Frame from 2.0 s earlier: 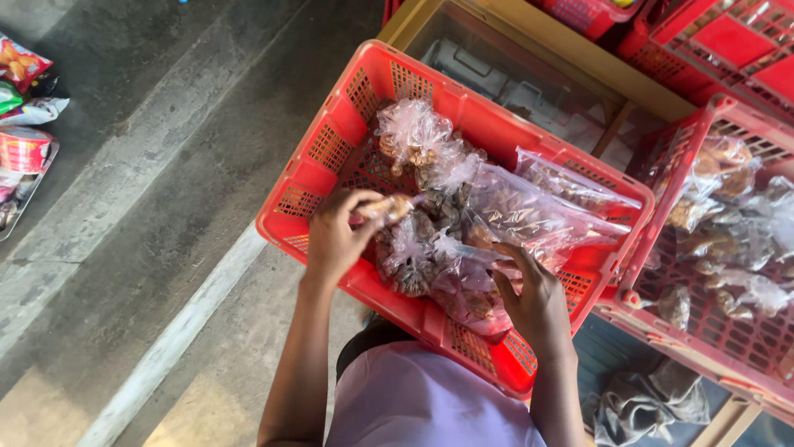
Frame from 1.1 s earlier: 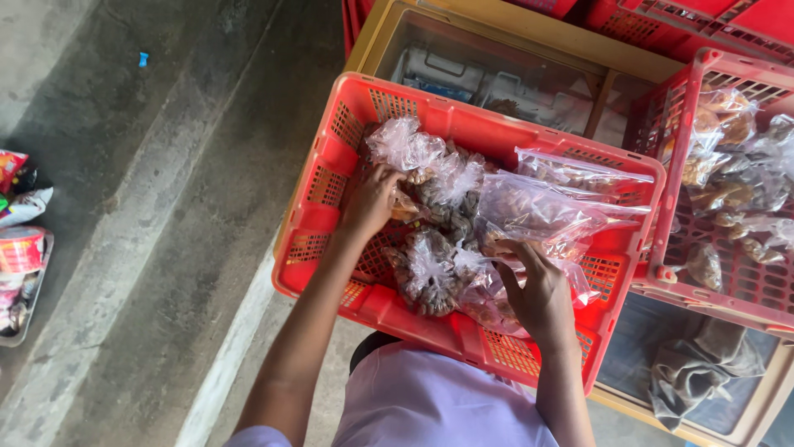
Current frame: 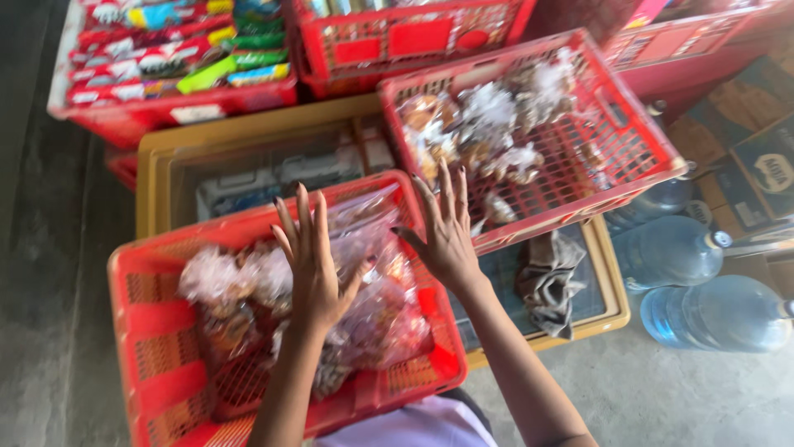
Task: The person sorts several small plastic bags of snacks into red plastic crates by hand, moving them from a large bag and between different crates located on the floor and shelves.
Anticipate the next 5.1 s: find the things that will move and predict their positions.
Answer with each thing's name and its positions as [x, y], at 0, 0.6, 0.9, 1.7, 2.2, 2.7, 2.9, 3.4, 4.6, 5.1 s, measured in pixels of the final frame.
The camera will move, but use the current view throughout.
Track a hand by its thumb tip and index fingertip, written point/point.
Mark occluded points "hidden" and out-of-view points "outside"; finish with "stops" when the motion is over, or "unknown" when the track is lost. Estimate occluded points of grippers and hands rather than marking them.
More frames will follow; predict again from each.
small clear packet of orange chips: [431, 159] [434, 153] [431, 149] [392, 272] [324, 330] [304, 302] [289, 322] [293, 327] [272, 343] [272, 343]
left hand: [375, 256]/[314, 197] [412, 253]/[359, 205] [391, 270]/[332, 231] [383, 288]/[341, 264] [301, 337]/[296, 331] [248, 357]/[225, 342] [243, 354]/[224, 339] [284, 344]/[254, 326] [434, 271]/[403, 225] [498, 223]/[484, 183]
right hand: [396, 233]/[416, 177] [429, 180]/[433, 142] [427, 169]/[435, 144] [401, 285]/[392, 270] [357, 319]/[345, 305] [341, 289]/[331, 284] [314, 300]/[309, 300] [310, 294]/[307, 292] [511, 232]/[521, 210] [556, 166]/[568, 146]

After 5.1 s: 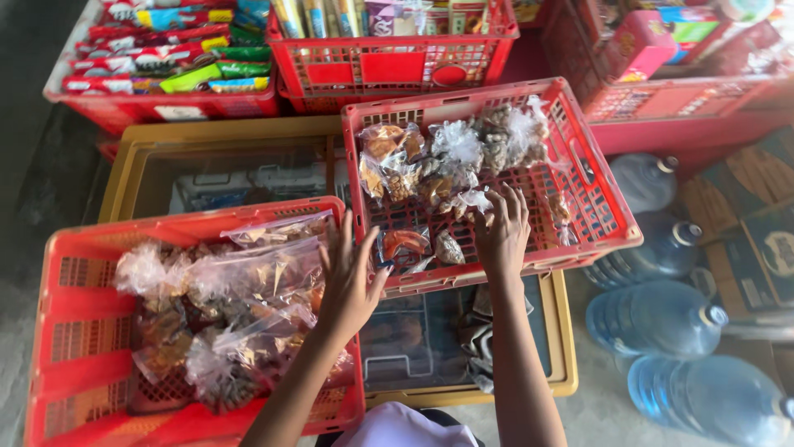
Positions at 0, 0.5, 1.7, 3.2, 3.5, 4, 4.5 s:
tied bunch of small bags of grey snacks: [454, 153] [454, 153] [470, 154] [75, 383] [12, 414] [35, 411] [44, 394]
left hand: [388, 267]/[371, 224] [440, 208]/[441, 176] [458, 129]/[454, 131] [64, 378]/[46, 391] [2, 418]/outside [31, 418]/[20, 421] [41, 401]/[31, 404]
right hand: [478, 212]/[491, 193] [469, 215]/[479, 199] [474, 213]/[484, 195] [216, 347]/[200, 313] [195, 345]/[176, 316] [202, 321]/[188, 308] [200, 311]/[202, 298]

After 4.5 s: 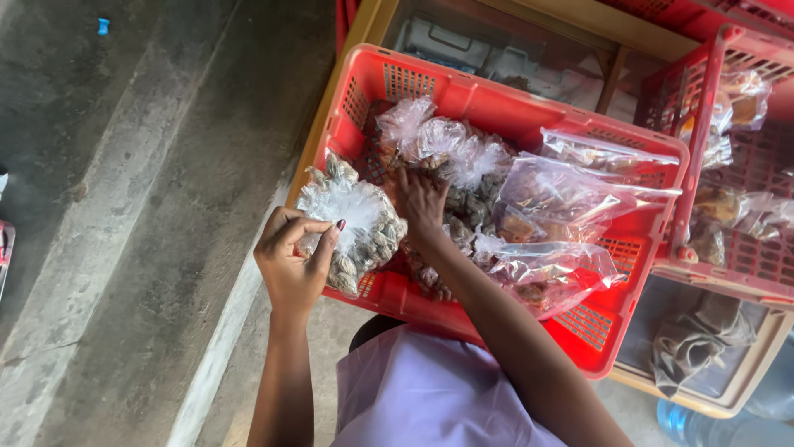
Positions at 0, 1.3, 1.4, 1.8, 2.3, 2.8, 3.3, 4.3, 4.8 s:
small clear packet of orange chips: [392, 189] [478, 182] [477, 186] [540, 189] [697, 209] [720, 213] [732, 213] [780, 165] [755, 162]
tied bunch of small bags of grey snacks: [349, 223] [402, 193] [418, 189] [408, 190] stops
large clear zip bag of snacks: [573, 201] [573, 201] [573, 201] [573, 201] [573, 201] [573, 201] [573, 201] [572, 178] [570, 191]
left hand: [335, 227]/[329, 226] [395, 184]/[388, 163] [426, 196]/[421, 156] [505, 207]/[510, 166] [536, 274]/[551, 241] [549, 180]/[570, 135] [554, 189]/[567, 138] [597, 206]/[621, 167] [591, 204]/[597, 184]
right hand: [394, 180]/[401, 167] [468, 178]/[502, 143] [468, 187]/[507, 148] [528, 200]/[565, 160] [678, 208]/[732, 201] [707, 211]/[753, 204] [720, 215]/[767, 216] [773, 162]/outside [750, 163]/[792, 146]

